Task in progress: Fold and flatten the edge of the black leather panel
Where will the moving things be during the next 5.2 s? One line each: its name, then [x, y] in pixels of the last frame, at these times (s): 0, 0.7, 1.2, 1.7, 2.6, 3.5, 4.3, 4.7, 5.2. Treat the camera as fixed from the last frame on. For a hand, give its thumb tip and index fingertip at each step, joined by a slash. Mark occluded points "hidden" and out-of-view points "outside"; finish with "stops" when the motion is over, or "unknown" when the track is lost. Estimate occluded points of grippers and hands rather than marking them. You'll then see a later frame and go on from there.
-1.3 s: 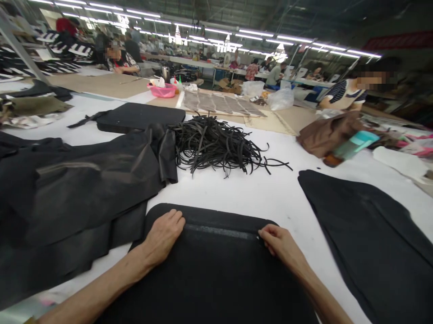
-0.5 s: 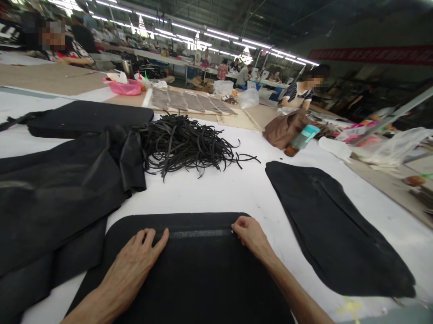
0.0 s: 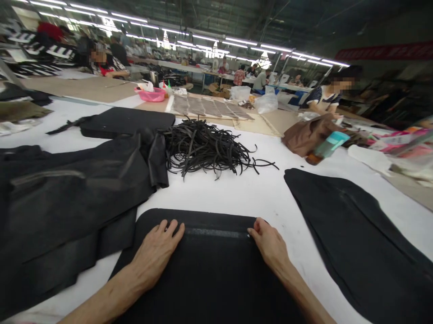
black leather panel with slit: [206, 268] [202, 268] [197, 269] [203, 269] [205, 276] [203, 275] [202, 270] stops
left hand: [162, 242]/[183, 227] [184, 261]/[208, 226] [138, 239]/[157, 224] [203, 285]/[212, 260] unknown
right hand: [252, 231]/[256, 234] [222, 241]/[210, 228] [259, 245]/[248, 237] [211, 221]/[213, 217] [222, 211]/[227, 214] [249, 225]/[243, 217] [254, 225]/[253, 229] [262, 226]/[254, 218] [250, 242]/[248, 249]

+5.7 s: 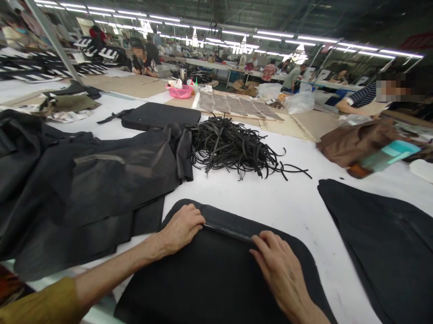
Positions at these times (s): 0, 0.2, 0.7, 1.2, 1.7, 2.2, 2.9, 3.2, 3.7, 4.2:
black leather panel with slit: [218, 270] [219, 269] [220, 265] [219, 265] [219, 263] [224, 269] [227, 269] [229, 270] [224, 268] [222, 266]
left hand: [202, 226]/[204, 229] [201, 224]/[204, 228] [207, 225]/[214, 226] [212, 229]/[212, 233] [207, 241]/[214, 236] [211, 242]/[225, 237] [204, 237]/[220, 235] [204, 238]/[221, 236] [193, 233]/[197, 233] [180, 226]/[195, 224]
right hand: [256, 247]/[251, 238] [229, 237]/[224, 232] [226, 232]/[221, 234] [227, 233]/[221, 231] [224, 236]/[219, 234] [243, 249]/[236, 243] [293, 270]/[279, 260] [296, 272]/[277, 253] [298, 276]/[277, 256] unknown

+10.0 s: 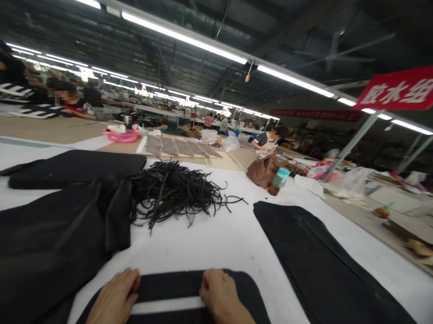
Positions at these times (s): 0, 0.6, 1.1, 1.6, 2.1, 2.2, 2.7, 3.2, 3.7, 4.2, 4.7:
black leather panel with slit: [173, 306] outside outside outside outside outside outside outside outside outside outside
left hand: [130, 294]/[142, 291] outside/[164, 300] outside/[184, 294] outside/[132, 301] outside/[190, 299] outside/[190, 298] outside/[190, 296] [176, 322]/[192, 297] outside/[191, 300] outside/[191, 301] outside/[200, 299]
right hand: [212, 285]/[206, 288] [210, 286]/[207, 294] [209, 286]/[207, 295] [210, 287]/[206, 295] [209, 291]/[206, 295] [210, 295]/[205, 295] [223, 291]/[223, 297] [237, 301]/[225, 288] [232, 289]/[230, 293] [231, 286]/[228, 291] [232, 291]/[229, 291]

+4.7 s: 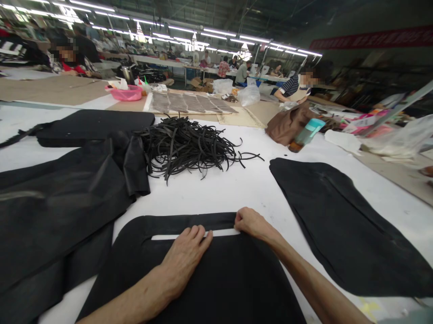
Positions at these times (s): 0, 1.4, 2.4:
black leather panel with slit: [189, 274] [193, 275] [214, 272]
left hand: [197, 249]/[212, 232] [205, 243]/[230, 228] [209, 280]/[213, 236]
right hand: [241, 229]/[238, 229] [242, 229]/[244, 228] [221, 253]/[219, 229]

